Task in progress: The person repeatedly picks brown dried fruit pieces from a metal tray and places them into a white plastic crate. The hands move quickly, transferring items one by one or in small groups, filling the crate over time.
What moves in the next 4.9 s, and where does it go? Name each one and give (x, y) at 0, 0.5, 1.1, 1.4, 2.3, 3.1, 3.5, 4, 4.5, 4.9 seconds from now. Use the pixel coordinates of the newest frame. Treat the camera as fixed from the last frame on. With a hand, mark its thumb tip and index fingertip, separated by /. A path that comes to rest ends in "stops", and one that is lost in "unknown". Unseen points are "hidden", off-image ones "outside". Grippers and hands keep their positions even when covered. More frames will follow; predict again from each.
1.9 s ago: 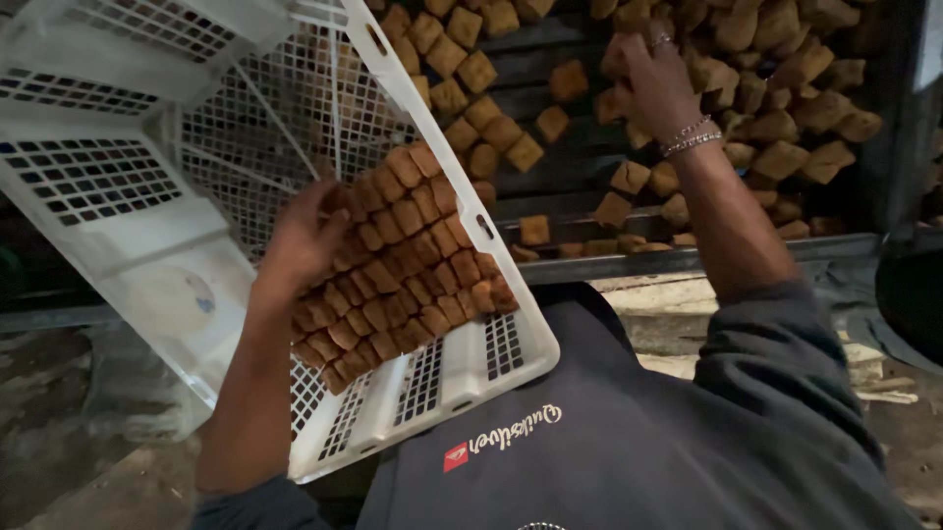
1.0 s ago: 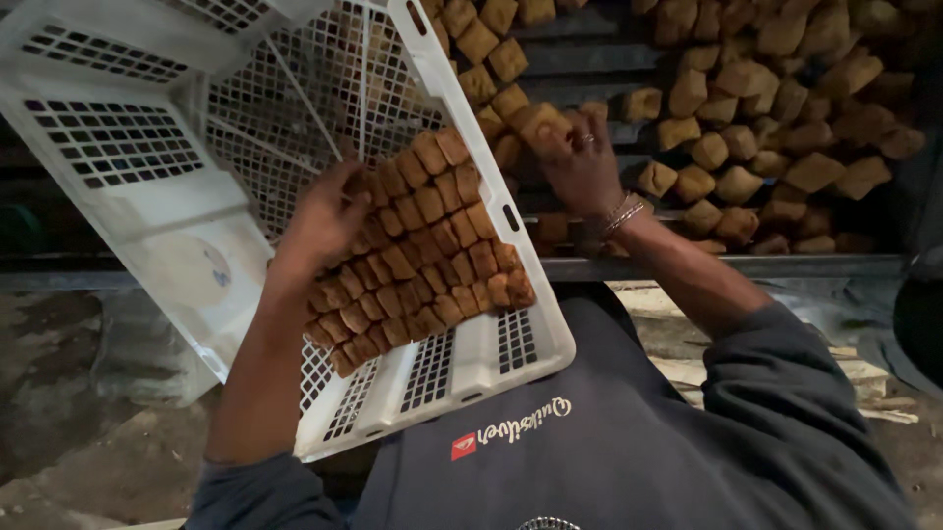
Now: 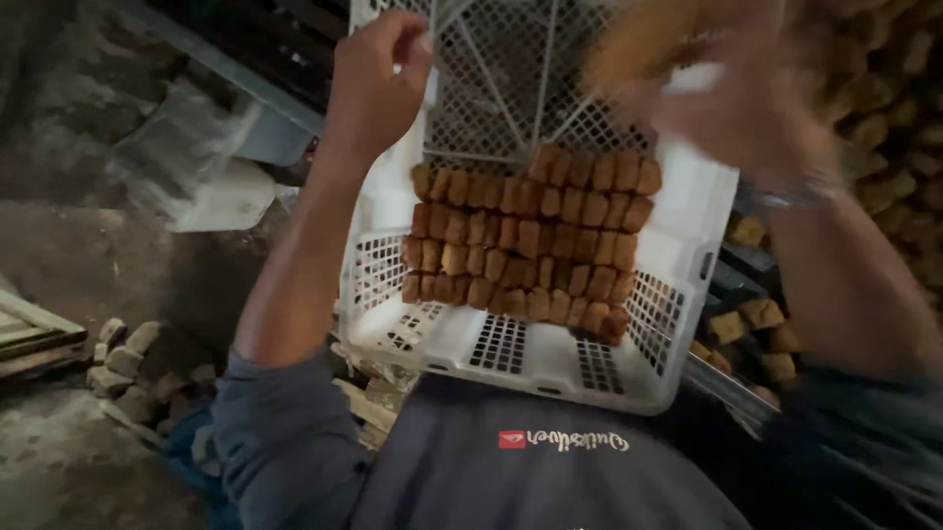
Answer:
white plastic crate: (530, 184) (539, 168) (485, 150) (476, 134) (468, 134) (470, 136) (469, 143) (481, 151) (491, 139) (486, 133)
handful of brown cubes: (641, 47) (445, 148) hidden hidden hidden hidden hidden hidden hidden hidden
handful of brown cubes: hidden hidden hidden hidden hidden (747, 255) (747, 233) (840, 252) (686, 255) (776, 251)
left hand: (427, 42)/(423, 27) (457, 81)/(440, 104) (443, 127)/(420, 127) (454, 98)/(424, 74) (359, 94)/(329, 49) (360, 102)/(332, 52) (370, 101)/(332, 56) (378, 106)/(343, 55) (385, 88)/(351, 39) (379, 85)/(342, 35)
right hand: (642, 89)/(626, 12) (485, 157)/(469, 146) (590, 3)/outside (840, 46)/(852, 14) (824, 200)/(817, 186) (745, 264)/(760, 254) (738, 234)/(753, 218) (827, 264)/(856, 253) (668, 274)/(693, 246) (752, 273)/(790, 249)

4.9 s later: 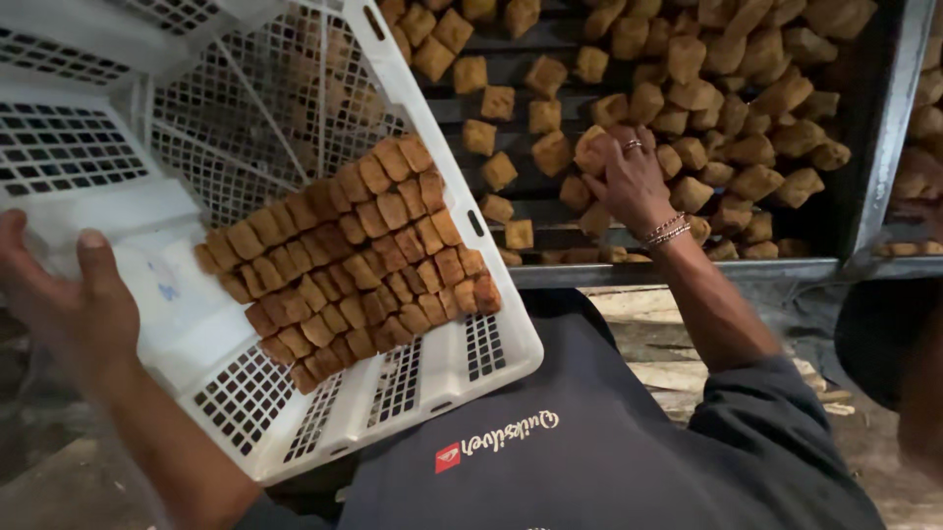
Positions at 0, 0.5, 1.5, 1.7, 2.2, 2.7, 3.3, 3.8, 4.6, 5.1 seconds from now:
white plastic crate: (258, 213) (253, 214) (282, 215) (291, 217) (301, 228) (281, 221) (263, 210) (266, 206) (261, 208) (255, 208)
handful of brown cubes: (595, 149) (546, 130) (491, 73) (503, 51) (301, 151) (318, 163) hidden hidden hidden hidden
handful of brown cubes: hidden hidden hidden hidden hidden hidden (549, 148) (518, 169) (458, 55) (467, 16)
left hand: (99, 246)/(22, 226) (106, 249)/(32, 228) (83, 229)/(16, 211) (81, 234)/(9, 211) (260, 169)/(268, 149) (292, 183)/(282, 160) (306, 191)/(290, 156) (310, 191)/(289, 154) (312, 198)/(291, 160) (301, 191)/(287, 164)
right hand: (591, 178)/(602, 141) (538, 167)/(550, 123) (508, 124)/(499, 71) (492, 106)/(525, 15) (346, 150)/(355, 133) (359, 157)/(362, 135) (545, 153)/(543, 146) (505, 203)/(518, 162) (459, 91)/(474, 57) (459, 65)/(465, 35)

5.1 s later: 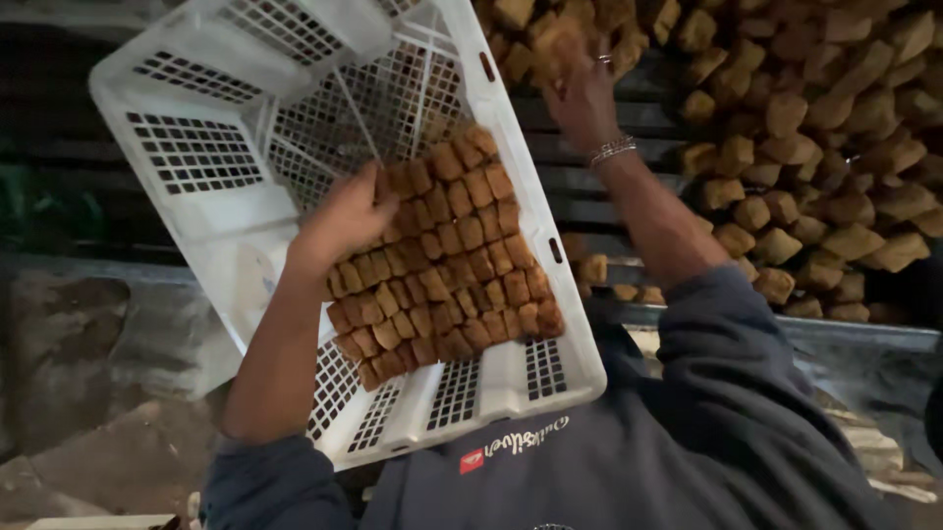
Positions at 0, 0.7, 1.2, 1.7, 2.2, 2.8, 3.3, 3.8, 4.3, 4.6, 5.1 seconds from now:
white plastic crate: (354, 213) (377, 215) (386, 241) (406, 212) (356, 208) (364, 205) (370, 199) (366, 197) (365, 195) (361, 200) (366, 209)
handful of brown cubes: (557, 53) (545, 37) (312, 184) (331, 196) hidden hidden hidden hidden hidden hidden hidden
handful of brown cubes: hidden hidden hidden hidden hidden (667, 148) (671, 142) (605, 178) (582, 129) (673, 97) (640, 63)
left hand: (394, 201)/(384, 177) (386, 195)/(376, 180) (209, 130)/(218, 139) (294, 149)/(304, 161) (339, 163)/(324, 175) (349, 156)/(334, 144) (356, 159)/(338, 139) (354, 159)/(336, 140) stops
right hand: (544, 96)/(553, 70) (544, 85)/(561, 3) (322, 194)/(308, 185) (363, 175)/(370, 164) unknown

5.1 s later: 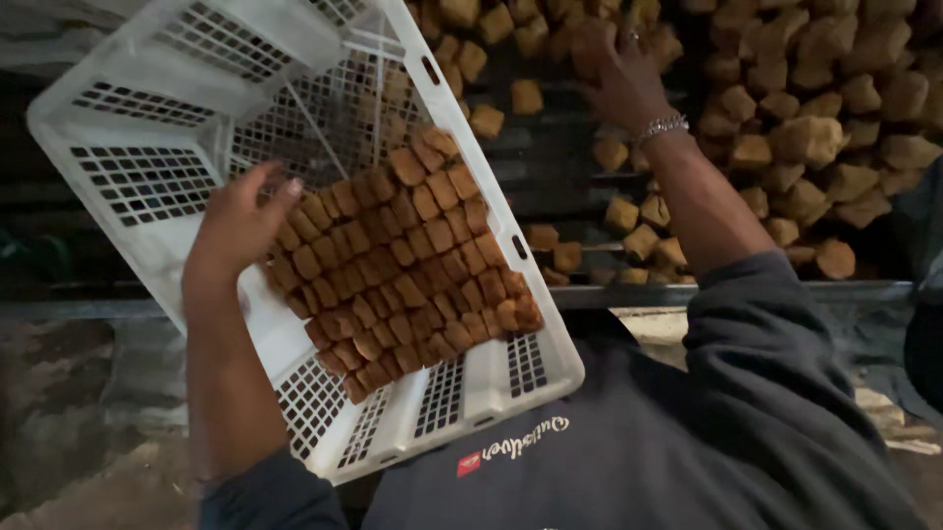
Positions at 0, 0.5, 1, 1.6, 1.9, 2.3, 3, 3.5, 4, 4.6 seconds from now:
white plastic crate: (317, 221) (322, 220) (351, 212) (348, 225) (370, 216) (377, 210) (329, 189) (315, 183) (311, 192) (315, 197)
handful of brown cubes: (592, 47) (519, 56) (459, 54) (335, 50) (354, 131) (357, 139) hidden hidden hidden hidden
handful of brown cubes: hidden hidden hidden hidden hidden hidden hidden (668, 62) (638, 61) (599, 60)
left hand: (297, 179)/(275, 157) (297, 181)/(276, 158) (311, 168)/(286, 136) (246, 93)/(247, 77) (321, 131)/(318, 114) (345, 145)/(335, 150) (344, 153)/(324, 157) (343, 133)/(324, 135) (341, 135)/(318, 141) (340, 135)/(318, 141)
right hand: (589, 72)/(605, 3) (514, 86)/(518, 37) (470, 123)/(475, 74) (377, 90)/(327, 42) (403, 119)/(394, 108) (389, 114)/(406, 115) (470, 121)/(463, 92) (663, 72)/(702, 39) outside (587, 87)/(602, 29)

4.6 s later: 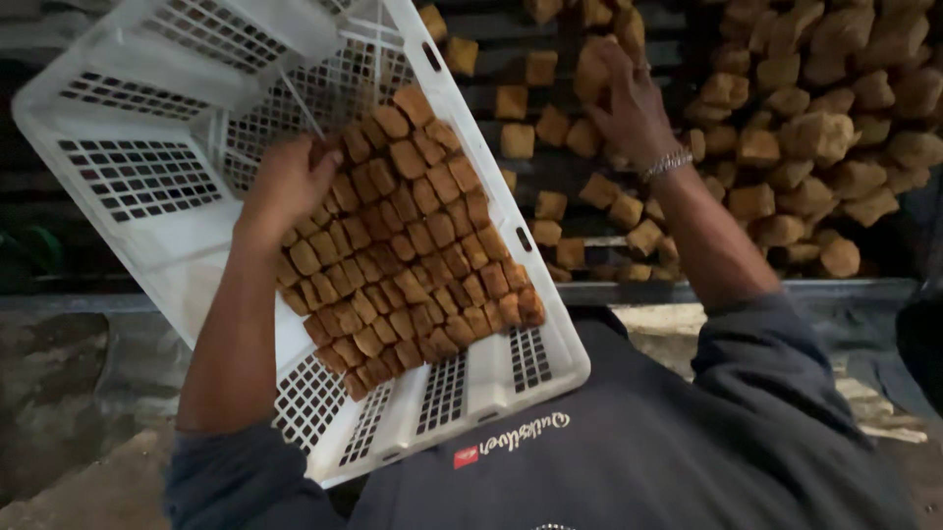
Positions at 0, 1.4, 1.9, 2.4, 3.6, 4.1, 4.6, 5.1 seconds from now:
white plastic crate: (309, 213) (326, 206) (344, 214) (351, 204) (376, 200) (340, 210) (297, 198) (295, 196)
handful of brown cubes: (595, 71) (560, 85) (512, 95) (518, 27) (286, 145) (284, 172) hidden hidden
left hand: (333, 150)/(312, 156) (339, 143)/(315, 138) (320, 143)/(312, 115) (304, 145)/(294, 133) (257, 173)/(243, 165) (255, 162)/(260, 183) (282, 151)/(281, 141) (293, 155)/(281, 149)
right hand: (583, 97)/(598, 40) (543, 116)/(577, 54) (516, 132)/(481, 99) (504, 72)/outside (303, 118)/(307, 112) (320, 139)/(330, 128) unknown

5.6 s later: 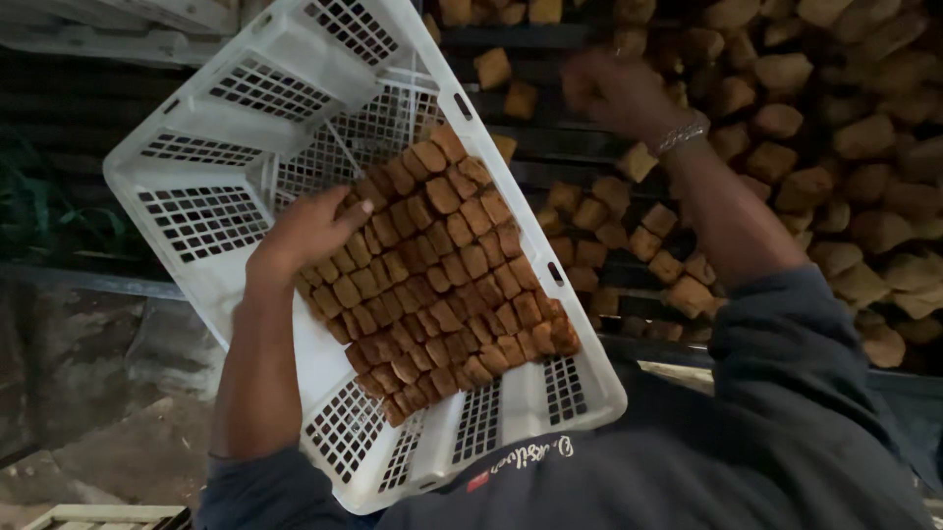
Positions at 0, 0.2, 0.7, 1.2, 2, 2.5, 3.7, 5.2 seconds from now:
white plastic crate: (361, 243) (363, 238) (359, 237) (360, 231) (388, 248) (399, 275) (369, 264) (353, 243)
handful of brown cubes: (579, 85) (561, 90) (486, 45) hidden hidden hidden (392, 143) (385, 136)
left hand: (368, 206)/(346, 191) (369, 206)/(347, 190) (367, 208)/(349, 190) (370, 206)/(348, 188) (377, 210)/(352, 186) (317, 163)/(313, 162) (350, 179)/(336, 156) (354, 174)/(341, 152)
right hand: (579, 98)/(575, 72) (554, 107)/(551, 78) (473, 75)/(481, 29) (627, 25)/(619, 30) (525, 37)/(545, 20) unknown

